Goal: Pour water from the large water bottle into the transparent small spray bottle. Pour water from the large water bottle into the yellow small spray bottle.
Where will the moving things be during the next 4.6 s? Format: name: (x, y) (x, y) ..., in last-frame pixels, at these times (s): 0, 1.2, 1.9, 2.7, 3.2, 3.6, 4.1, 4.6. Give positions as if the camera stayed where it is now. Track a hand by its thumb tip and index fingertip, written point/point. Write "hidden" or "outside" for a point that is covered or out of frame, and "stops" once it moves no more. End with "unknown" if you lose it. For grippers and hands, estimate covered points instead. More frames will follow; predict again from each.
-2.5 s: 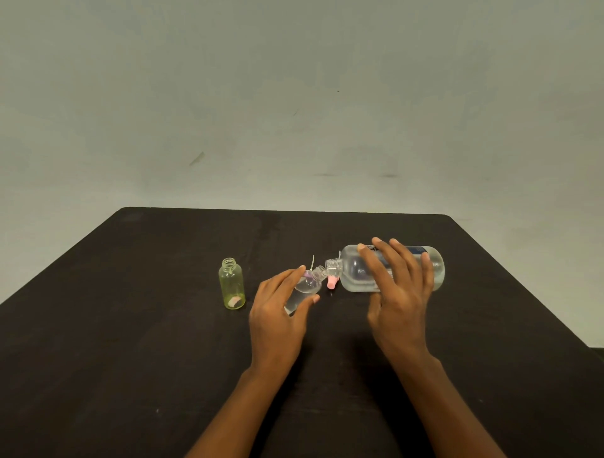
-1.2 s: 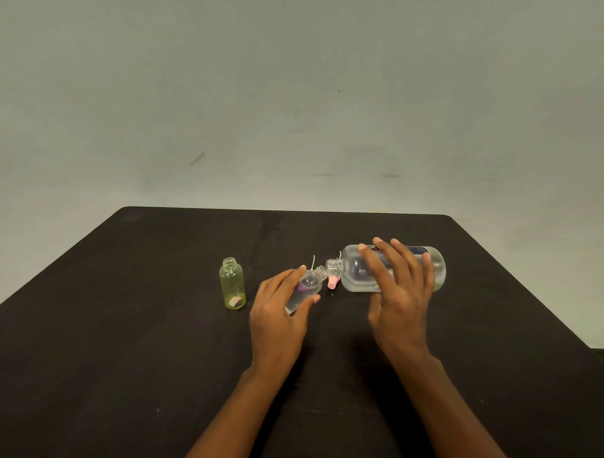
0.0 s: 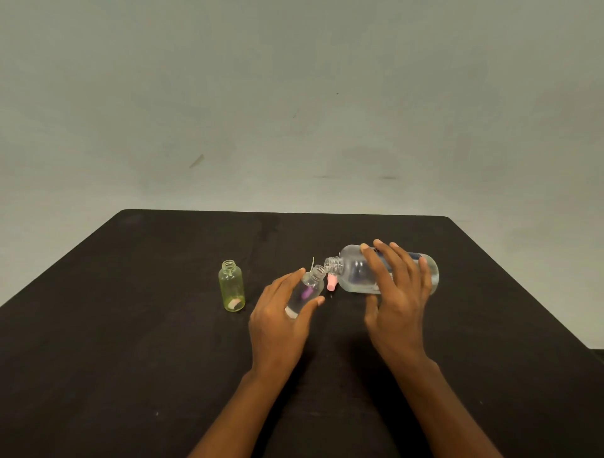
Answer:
small transparent spray bottle: (306, 292) (182, 273) (195, 280) stops
small yellow spray bottle: (232, 286) (232, 286) (232, 286) (230, 283) (298, 294) stops
left hand: (320, 298)/(303, 269) (191, 268)/(165, 258) (206, 277)/(179, 264) (244, 282)/(219, 268) (314, 301)/(306, 271) (318, 305)/(301, 277) stops
right hand: (376, 291)/(369, 245) (364, 291)/(371, 244) (363, 292)/(371, 245) (365, 291)/(370, 244) (367, 293)/(368, 245) (369, 293)/(363, 246) (374, 290)/(360, 246) (376, 288)/(360, 247)

